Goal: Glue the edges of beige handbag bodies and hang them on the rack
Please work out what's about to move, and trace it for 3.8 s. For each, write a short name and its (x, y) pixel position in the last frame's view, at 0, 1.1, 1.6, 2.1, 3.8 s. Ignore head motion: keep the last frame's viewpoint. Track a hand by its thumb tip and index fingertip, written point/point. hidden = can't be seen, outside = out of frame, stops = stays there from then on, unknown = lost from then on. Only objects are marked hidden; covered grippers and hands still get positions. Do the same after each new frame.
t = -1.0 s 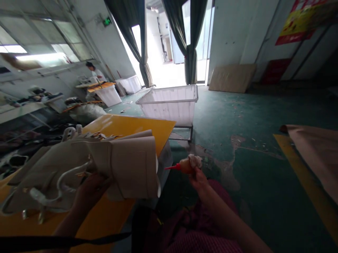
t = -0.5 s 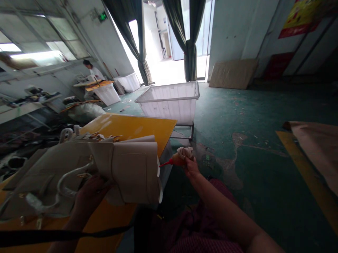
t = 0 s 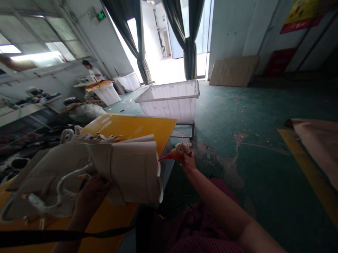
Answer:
glue bottle with red nozzle: (177, 154) (181, 175) (181, 174) (186, 173) (169, 176)
beige handbag body: (128, 171) hidden hidden (123, 175) (119, 192)
right hand: (181, 150)/(186, 149) (185, 168)/(189, 165) (188, 168)/(192, 166) (191, 169)/(197, 166) (176, 169)/(173, 163)

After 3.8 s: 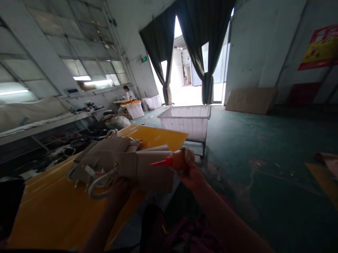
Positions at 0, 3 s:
glue bottle with red nozzle: (178, 160) (187, 158)
left hand: (132, 182)/(132, 187) (126, 156)/(125, 157)
right hand: (183, 155)/(181, 153) (188, 155)/(193, 155)

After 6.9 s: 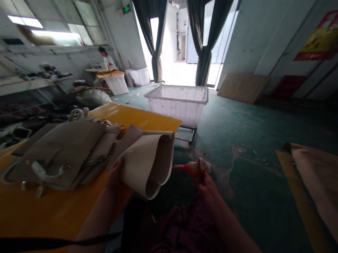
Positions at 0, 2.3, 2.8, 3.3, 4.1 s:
glue bottle with red nozzle: hidden (193, 184) (192, 190) (191, 193) (189, 195)

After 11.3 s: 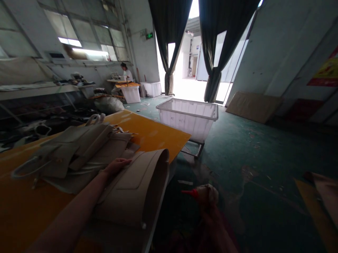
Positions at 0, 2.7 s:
glue bottle with red nozzle: (201, 194) (190, 179)
right hand: (206, 188)/(203, 185) (193, 179)/(199, 171)

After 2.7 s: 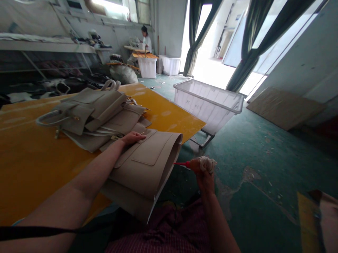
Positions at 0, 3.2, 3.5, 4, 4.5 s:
glue bottle with red nozzle: (196, 165) (194, 158) (196, 151) (195, 167) (195, 172)
right hand: (200, 166)/(208, 160) (201, 156)/(204, 154) (200, 149)/(203, 148) (200, 165)/(203, 161) (202, 170)/(206, 165)

